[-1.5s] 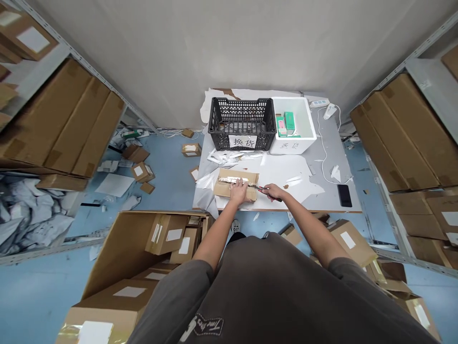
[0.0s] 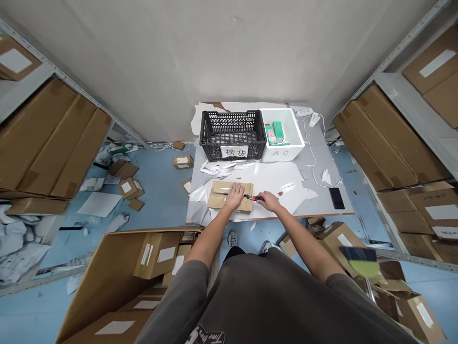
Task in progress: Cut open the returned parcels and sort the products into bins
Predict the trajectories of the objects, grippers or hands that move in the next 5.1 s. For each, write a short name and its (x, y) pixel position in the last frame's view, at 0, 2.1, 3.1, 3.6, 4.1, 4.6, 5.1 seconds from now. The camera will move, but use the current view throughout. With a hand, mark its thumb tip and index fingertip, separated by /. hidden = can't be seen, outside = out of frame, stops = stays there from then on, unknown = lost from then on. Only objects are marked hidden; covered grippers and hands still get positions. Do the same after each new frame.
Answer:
small taped cardboard parcel: (230, 196) (232, 196) (234, 191) (240, 200) (241, 194) (239, 187) (241, 187)
red and black utility knife: (258, 198) (279, 197) stops
left hand: (242, 195)/(244, 188) (227, 213)/(224, 190) (238, 208)/(226, 193) unknown
right hand: (259, 201)/(259, 198) (281, 193)/(276, 195) (247, 193)/(249, 180) (238, 193)/(235, 183) (246, 214)/(250, 197) (244, 205)/(247, 188) (237, 211)/(232, 197)

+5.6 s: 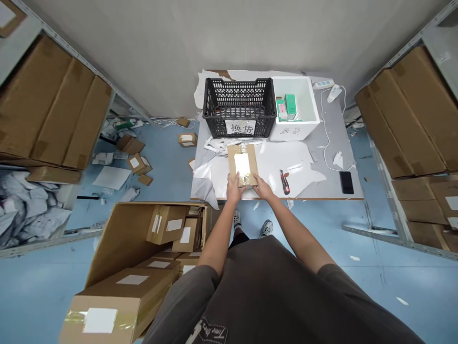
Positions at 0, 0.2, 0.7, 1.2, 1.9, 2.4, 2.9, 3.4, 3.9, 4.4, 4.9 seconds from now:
small taped cardboard parcel: (243, 165) (243, 165) (242, 165) (243, 168) (241, 169) (242, 167) (244, 169) (244, 171) (244, 171) (244, 171) (241, 175)
red and black utility knife: (284, 183) (284, 183) (283, 180) (276, 163) (243, 157) (246, 166) (257, 183) (262, 188) (270, 188) (271, 183) (269, 176)
left hand: (248, 187)/(238, 173) (247, 187)/(237, 172) (245, 186)/(235, 172) (247, 188)/(237, 174) (238, 173)/(231, 153) (241, 172)/(231, 154) (241, 173)/(227, 158) (240, 175)/(226, 161) (244, 192)/(252, 180) (250, 191)/(257, 175) (255, 192)/(255, 175)
right hand: (253, 188)/(253, 173) (262, 186)/(262, 172) (283, 183)/(285, 177) (273, 168)/(276, 161) (242, 161)/(241, 150) (247, 171)/(244, 163) (259, 188)/(253, 180) (265, 194)/(258, 184) (273, 195)/(269, 182) (272, 187)/(271, 181) (271, 178)/(268, 176)

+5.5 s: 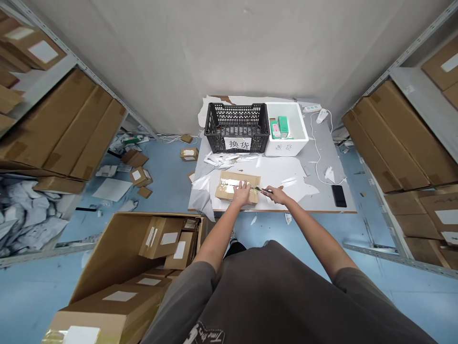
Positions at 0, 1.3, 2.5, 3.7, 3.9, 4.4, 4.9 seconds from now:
left hand: (251, 204)/(251, 187) (251, 206)/(253, 188) (251, 205)/(253, 188) (246, 190)/(252, 181) (246, 190)/(251, 181) (246, 190)/(252, 182) (247, 186)/(248, 180)

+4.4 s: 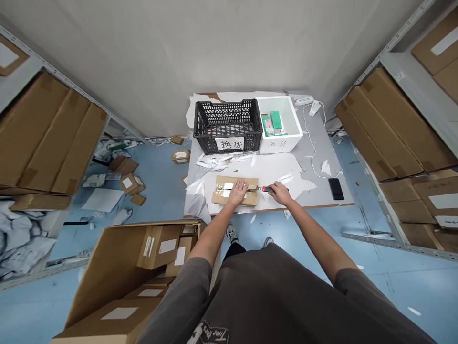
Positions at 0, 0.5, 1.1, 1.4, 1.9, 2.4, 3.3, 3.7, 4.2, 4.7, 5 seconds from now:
small taped cardboard parcel: (235, 190) (235, 189) (231, 192) (231, 189) (229, 186) (224, 187) stops
red and black utility knife: (267, 189) (269, 194) (252, 177) (255, 177) (243, 185) (251, 181) (249, 188) (249, 189) (255, 196) stops
left hand: (242, 191)/(248, 183) (243, 187)/(244, 181) (228, 193)/(224, 184) (228, 190)/(219, 186) (228, 202)/(219, 190) (225, 203)/(232, 193) (235, 206)/(233, 189) stops
right hand: (267, 191)/(265, 188) (266, 195)/(266, 193) (246, 185)/(254, 178) (246, 183)/(253, 178) (238, 189)/(244, 184) (244, 187)/(250, 182) (248, 191)/(250, 190) (249, 191)/(250, 190) (249, 195)/(252, 196) stops

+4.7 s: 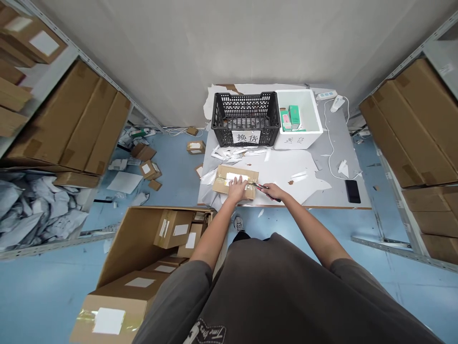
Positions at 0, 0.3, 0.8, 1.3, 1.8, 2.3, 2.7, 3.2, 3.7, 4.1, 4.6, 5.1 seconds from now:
left hand: (247, 200)/(247, 183) (247, 200)/(247, 183) (247, 201)/(247, 183) (248, 200)/(247, 182) (249, 201)/(248, 183) (248, 201)/(248, 182) (248, 201)/(247, 182) (247, 201)/(247, 184) (246, 185)/(248, 178) stops
right hand: (261, 190)/(264, 192) (260, 189)/(263, 191) (260, 190)/(264, 192) (264, 188)/(263, 185) (263, 188)/(262, 187) (263, 191)/(263, 191) (261, 193)/(263, 193) (261, 195)/(262, 194) (268, 195)/(268, 194) (271, 182)/(271, 186) (265, 190)/(263, 186) (267, 186)/(266, 183)

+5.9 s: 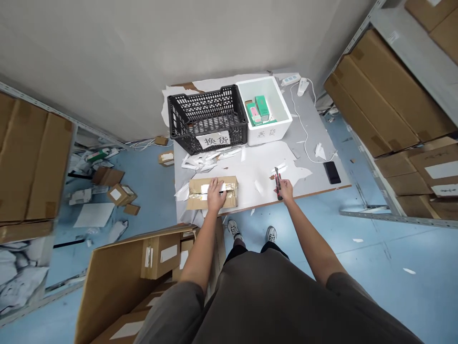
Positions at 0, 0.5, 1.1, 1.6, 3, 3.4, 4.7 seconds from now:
left hand: (225, 192)/(223, 181) (225, 192)/(223, 183) (214, 196)/(212, 183) (210, 199)/(202, 188) (216, 207)/(217, 203) (218, 197)/(217, 199) (224, 212)/(222, 219)
right hand: (280, 178)/(280, 182) (284, 182)/(283, 179) (231, 204)/(229, 196) (235, 186)/(235, 179) (240, 193)/(240, 180) (237, 195)/(235, 197) (236, 195)/(238, 191)

